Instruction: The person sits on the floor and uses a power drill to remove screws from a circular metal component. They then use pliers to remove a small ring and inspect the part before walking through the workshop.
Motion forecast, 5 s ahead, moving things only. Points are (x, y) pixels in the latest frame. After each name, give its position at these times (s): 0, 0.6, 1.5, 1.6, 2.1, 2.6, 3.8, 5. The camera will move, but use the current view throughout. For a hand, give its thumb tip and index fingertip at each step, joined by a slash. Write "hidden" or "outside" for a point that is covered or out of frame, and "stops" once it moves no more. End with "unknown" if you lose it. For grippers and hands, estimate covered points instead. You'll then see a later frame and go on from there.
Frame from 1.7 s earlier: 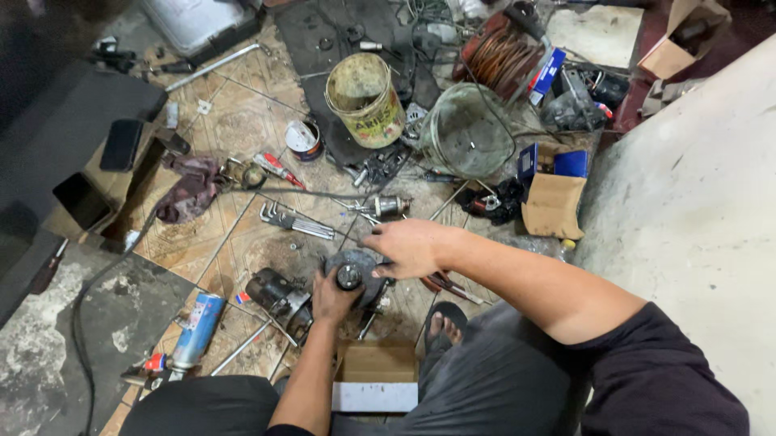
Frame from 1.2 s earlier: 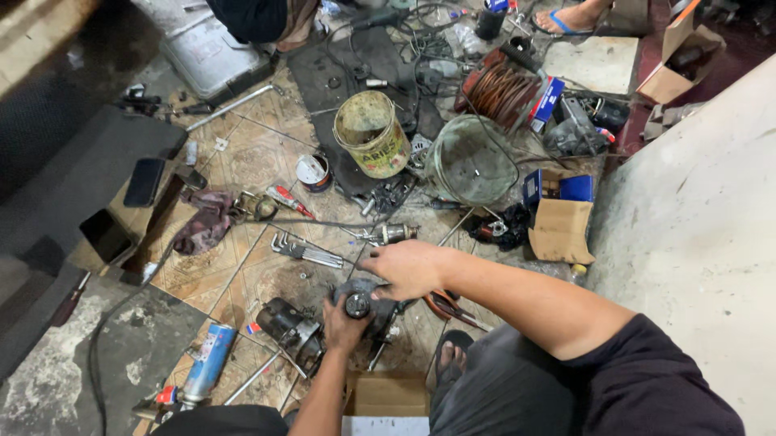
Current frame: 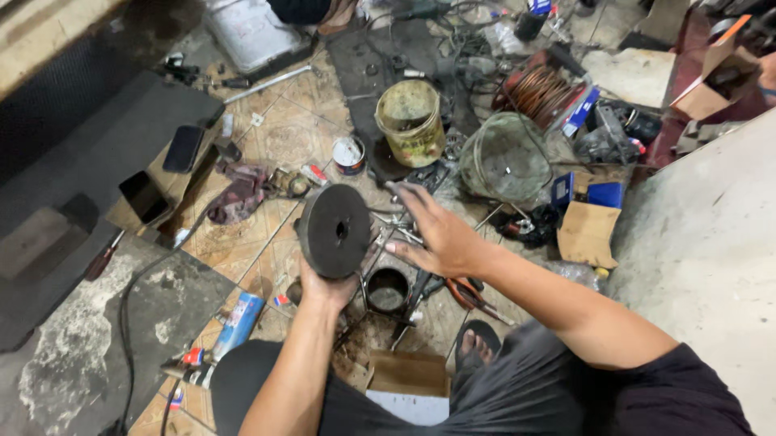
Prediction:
round metal disc with hub: (335, 231) (363, 238) (366, 263) (358, 269) (378, 279) (385, 289) stops
hex key set in black holder: (331, 228) (331, 228) (331, 228) (331, 228) (331, 228) (331, 228) (313, 200) (354, 245)
left hand: (309, 228)/(337, 208) (338, 242)/(367, 225) (322, 266)/(338, 258) (332, 269)/(332, 259) (395, 281)/(358, 271) (371, 302)/(341, 266) (324, 203)/(308, 197) (356, 263)/(351, 256)
right hand: (391, 249)/(395, 186) (366, 299)/(383, 192) (374, 269)/(379, 236) (378, 262)/(383, 234) (408, 242)/(408, 225) (409, 252)/(409, 231) (420, 242)/(422, 217) (383, 286)/(391, 276)

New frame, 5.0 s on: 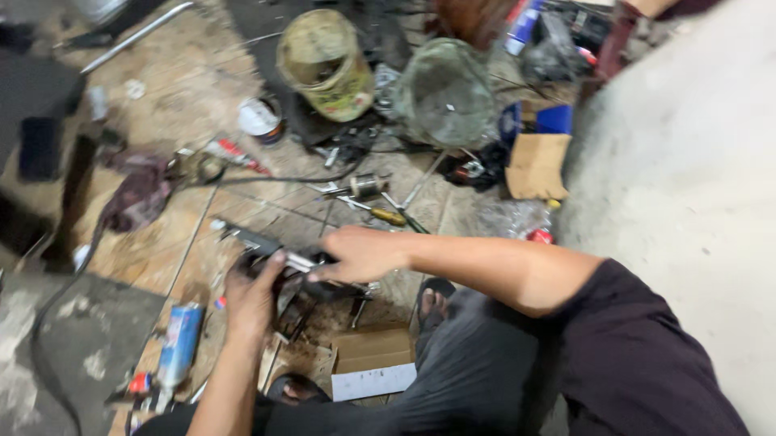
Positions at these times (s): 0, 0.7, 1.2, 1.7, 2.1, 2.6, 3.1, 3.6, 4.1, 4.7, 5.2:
hex key set in black holder: (264, 246) (273, 249) (263, 245) (228, 241) (217, 245) (206, 243) (230, 237) stops
left hand: (281, 258)/(275, 248) (299, 264)/(292, 249) (279, 255)/(269, 245) (237, 235)/(213, 246) (232, 242)/(199, 253) (219, 240)/(188, 249) (283, 268)/(264, 241) (344, 291)/(300, 245) (347, 284)/(304, 248) stops
right hand: (313, 282)/(324, 263) (327, 288)/(328, 264) (337, 280)/(332, 250) (357, 229)/(347, 199) (366, 203)/(362, 176) (373, 201)/(366, 177) (371, 201)/(364, 177) (363, 203)/(356, 179) (368, 206)/(360, 181) (362, 209)/(355, 187) (353, 229)/(346, 198)

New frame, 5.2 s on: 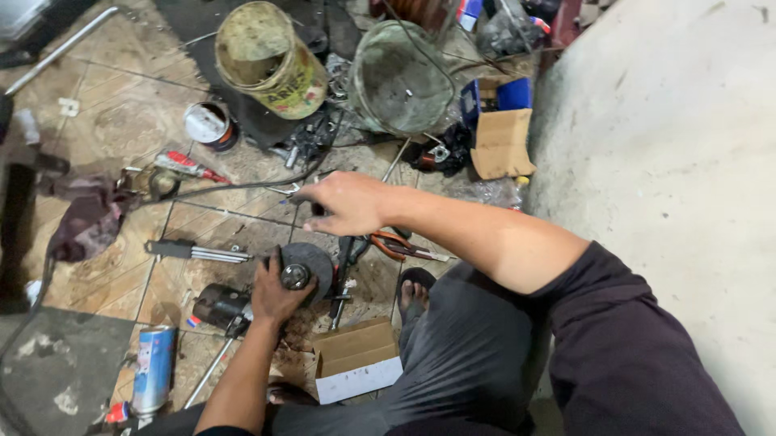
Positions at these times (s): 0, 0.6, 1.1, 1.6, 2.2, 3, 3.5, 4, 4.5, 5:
round metal disc with hub: (301, 274) (308, 274) (301, 271) (277, 280) (268, 292) (268, 292) (275, 285) (279, 280) stops
left hand: (316, 281)/(274, 247) (314, 285)/(274, 246) (315, 286)/(274, 247) (317, 285)/(276, 243) (241, 301)/(225, 299) (216, 298)/(206, 303) (301, 302)/(278, 264) (318, 289)/(281, 243) stops
right hand: (308, 230)/(299, 199) (314, 245)/(301, 213) (321, 244)/(300, 213) (311, 244)/(300, 210) (286, 257)/(271, 220) (285, 249)/(270, 218) (295, 242)/(286, 213) (308, 237)/(295, 204) stops

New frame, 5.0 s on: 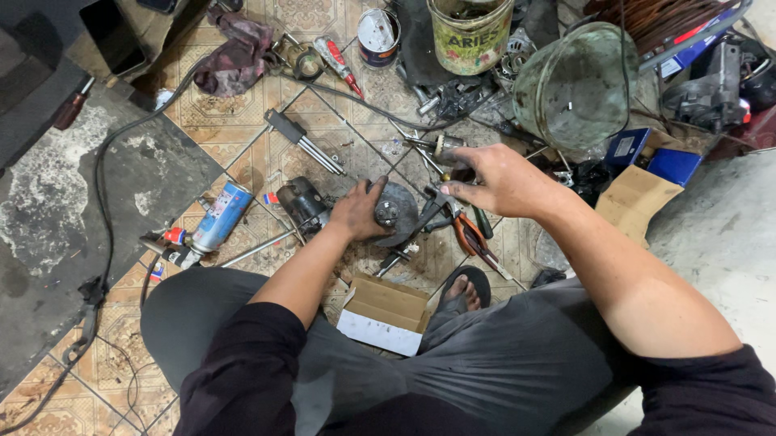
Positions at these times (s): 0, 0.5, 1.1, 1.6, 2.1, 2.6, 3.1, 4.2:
round metal disc with hub: (390, 213) (393, 213) (394, 214) (379, 191) (191, 189) (76, 201) (285, 154) outside
left hand: (391, 237)/(382, 175) (391, 236)/(380, 176) (399, 236)/(379, 178) (383, 195)/(349, 170) (155, 161)/(218, 133) (159, 129)/(210, 105) (270, 60)/(302, 59) (96, 171)/(141, 138)
right hand: (443, 193)/(443, 157) (444, 193)/(445, 159) (453, 183)/(454, 152) (467, 164)/(471, 134) (460, 172)/(458, 139) (446, 165)/(451, 141) (412, 149)/(407, 130) (409, 184)/(407, 152)

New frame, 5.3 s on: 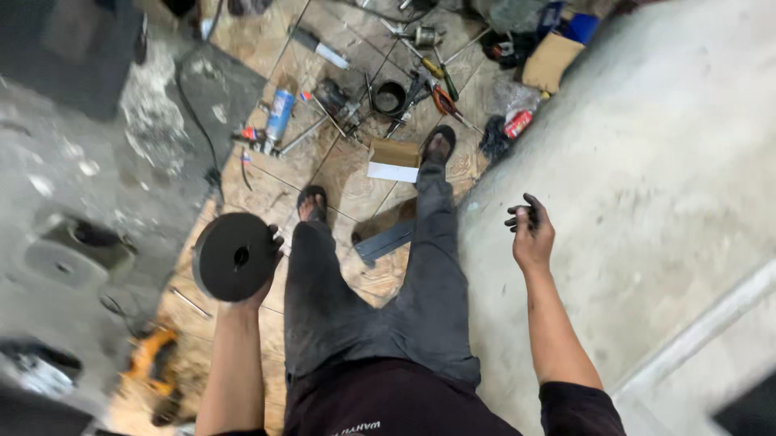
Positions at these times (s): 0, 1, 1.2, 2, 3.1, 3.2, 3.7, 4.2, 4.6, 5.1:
round metal disc with hub: (234, 257) (351, 322) (466, 286) outside outside outside outside outside outside outside
left hand: (218, 242)/(249, 224) (369, 289)/(405, 277) (436, 239)/(482, 217) outside outside outside outside unknown
right hand: (519, 207)/(522, 194) (413, 370)/(446, 322) (467, 328)/(526, 266) outside outside outside outside unknown

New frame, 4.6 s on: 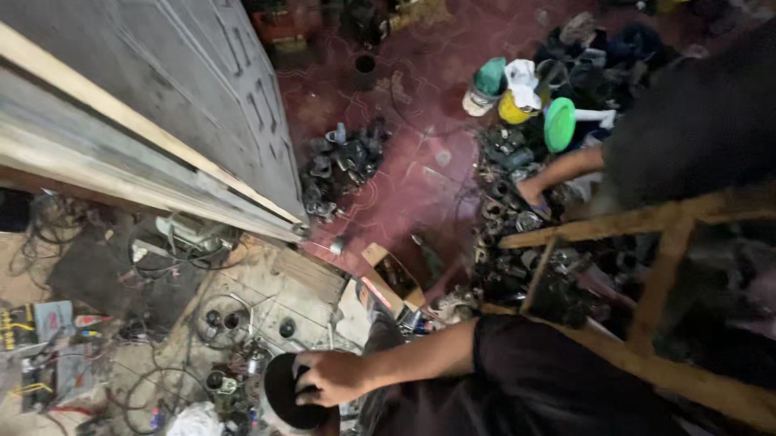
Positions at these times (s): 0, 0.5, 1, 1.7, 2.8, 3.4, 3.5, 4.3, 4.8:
round metal disc with hub: (295, 392) (293, 281) (314, 216) (525, 87) (479, 167) (471, 137) (471, 127) outside outside
left hand: (280, 396)/(296, 364) (280, 267)/(300, 258) (297, 199)/(316, 193) (520, 85)/(530, 101) (460, 168)/(458, 186) (475, 129)/(466, 151) (477, 117)/(470, 141) outside/(488, 4) outside
right hand: (302, 406)/(303, 393) (300, 294)/(305, 285) (320, 236)/(321, 228) (514, 95)/(529, 89) (470, 161)/(475, 175) (462, 136)/(467, 148) (464, 125)/(471, 136) outside outside

